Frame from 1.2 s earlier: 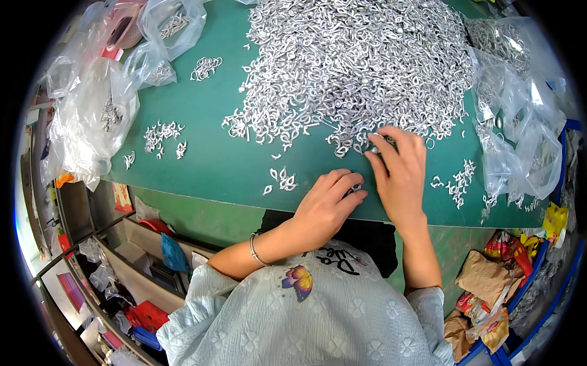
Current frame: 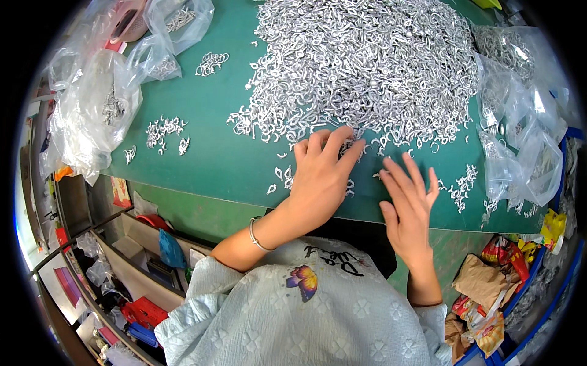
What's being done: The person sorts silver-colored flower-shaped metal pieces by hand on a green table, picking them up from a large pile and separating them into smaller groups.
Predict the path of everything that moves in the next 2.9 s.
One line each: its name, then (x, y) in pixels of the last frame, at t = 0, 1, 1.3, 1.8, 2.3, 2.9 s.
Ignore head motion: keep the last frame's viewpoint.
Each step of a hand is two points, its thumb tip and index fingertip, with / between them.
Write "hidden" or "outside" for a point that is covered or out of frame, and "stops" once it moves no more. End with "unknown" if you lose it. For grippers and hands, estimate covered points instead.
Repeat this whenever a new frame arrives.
small bunch of silver metal pieces: (349, 188) (349, 188) (349, 188) (349, 191) (339, 188) (316, 189)
left hand: (338, 169)/(364, 141) (362, 181)/(385, 161) (341, 178)/(355, 159) (344, 204)/(352, 177) (342, 205)/(351, 186) (317, 227)/(323, 227)
right hand: (376, 201)/(382, 168) (398, 193)/(417, 160) (384, 213)/(398, 176) (359, 218)/(367, 177) (381, 204)/(392, 172) (332, 205)/(323, 179)

